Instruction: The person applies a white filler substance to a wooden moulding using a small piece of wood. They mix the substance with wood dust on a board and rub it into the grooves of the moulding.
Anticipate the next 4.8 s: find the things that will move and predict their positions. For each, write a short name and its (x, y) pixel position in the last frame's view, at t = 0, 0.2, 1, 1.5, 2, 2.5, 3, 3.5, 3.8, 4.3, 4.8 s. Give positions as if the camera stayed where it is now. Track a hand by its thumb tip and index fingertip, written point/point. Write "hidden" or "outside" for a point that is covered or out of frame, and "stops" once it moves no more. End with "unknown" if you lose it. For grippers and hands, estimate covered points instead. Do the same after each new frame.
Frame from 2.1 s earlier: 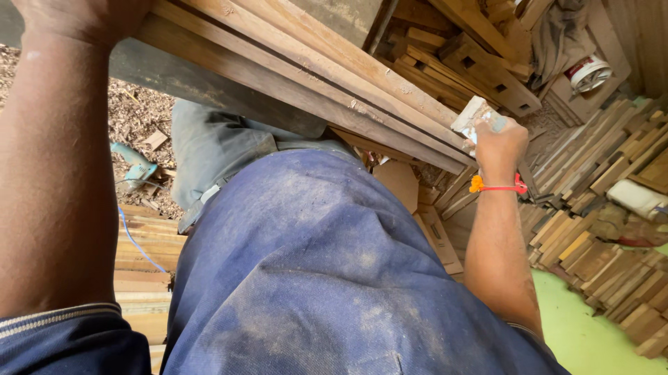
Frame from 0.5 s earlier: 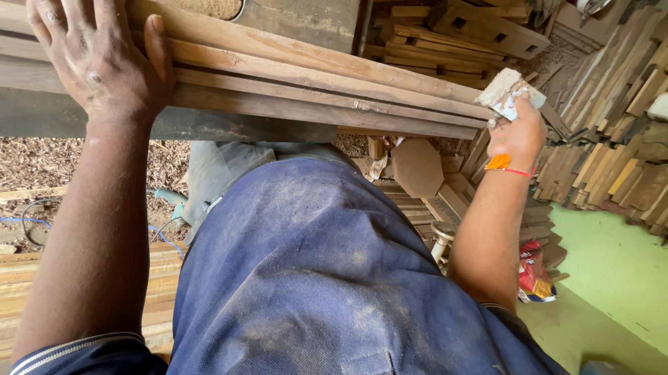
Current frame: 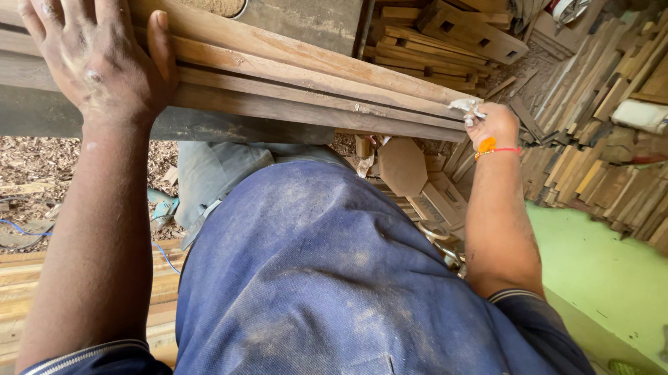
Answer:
small flat scraper with white filler: (467, 107) (462, 105) (463, 90) (475, 89) (451, 87) (481, 99) (475, 102) (481, 92) (474, 109) (453, 102) (397, 77)
left hand: (139, 36)/outside (148, 38)/outside (148, 52)/(116, 17) (143, 46)/(122, 13) (151, 49)/(136, 28) (148, 44)/(132, 14) (153, 50)/(131, 16) (154, 56)/(125, 14) (156, 55)/(128, 11) (157, 53)/(122, 5) (157, 43)/(136, 3)
right hand: (482, 105)/(482, 104) (478, 102)/(478, 100) (486, 73)/(479, 78) (494, 74)/(487, 76) (468, 63)/(462, 74) (500, 90)/(494, 88) (478, 98)/(478, 93) (482, 91)/(483, 83) (477, 104)/(478, 100) (456, 98)/(454, 97) (403, 76)/(401, 74)

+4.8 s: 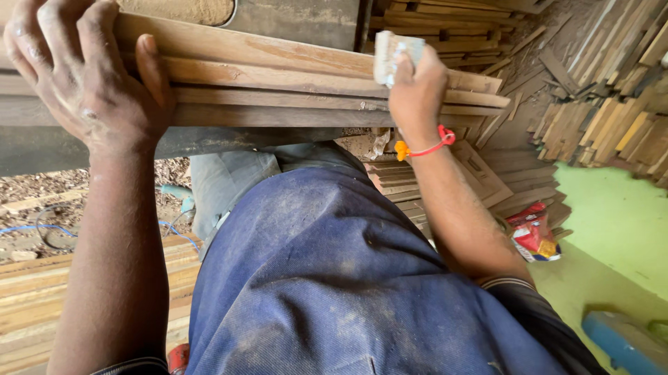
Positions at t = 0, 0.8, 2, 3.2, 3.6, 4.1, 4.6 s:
small flat scraper with white filler: (398, 58) (493, 74) (354, 111) (447, 84) (437, 45) (388, 48) (412, 48)
left hand: (137, 63)/(109, 27) (139, 48)/(113, 7) (146, 35)/(121, 1) (240, 144)/(187, 9) (222, 134)/outside (230, 143)/(250, 31) (230, 152)/(246, 26)
right hand: (404, 57)/(403, 54) (496, 75)/(497, 67) (357, 121)/(358, 109) (452, 97)/(445, 89) (442, 61)/(431, 50) (398, 54)/(390, 54) (424, 50)/(418, 39)

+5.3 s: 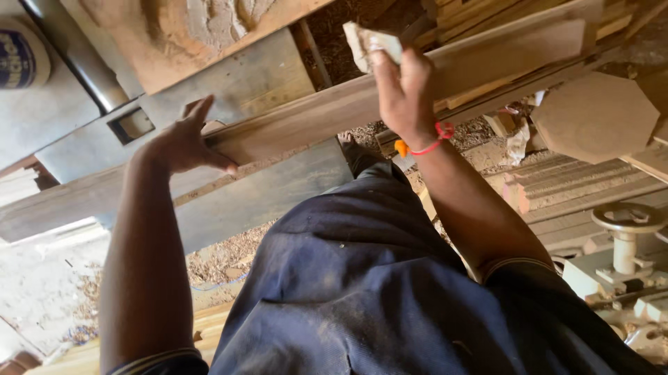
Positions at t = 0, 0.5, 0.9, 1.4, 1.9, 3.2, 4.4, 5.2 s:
small flat scraper with white filler: (372, 48) (401, 1) (382, 5) (371, 19) (378, 10) (398, 45) (388, 126) (391, 126)
bundle of long wooden mouldings: (287, 130) (280, 98) (282, 131) (277, 136) (274, 113) (274, 105) (287, 114) (287, 114)
left hand: (232, 175)/(206, 95) (263, 150)/(225, 72) (264, 176)/(235, 133) (258, 191)/(237, 149) (244, 161)/(202, 105) (254, 154)/(190, 102) (248, 176)/(197, 107) (247, 179)/(197, 112)
right hand: (382, 55)/(372, 48) (426, 20)/(410, 18) (395, 15)/(387, 12) (383, 32)/(376, 22) (392, 14)/(384, 2) (419, 50)/(404, 40) (404, 128)/(385, 119) (409, 133)/(387, 122)

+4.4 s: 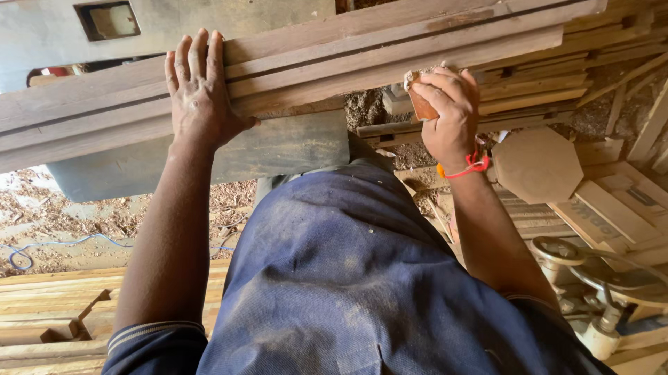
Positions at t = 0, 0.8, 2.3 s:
small flat scraper with white filler: (421, 95) (424, 94) (430, 81)
left hand: (253, 126)/(210, 31) (251, 130)/(209, 37) (296, 126)/(295, 42)
right hand: (436, 100)/(420, 87) (440, 106)/(422, 89) (441, 97)/(434, 75)

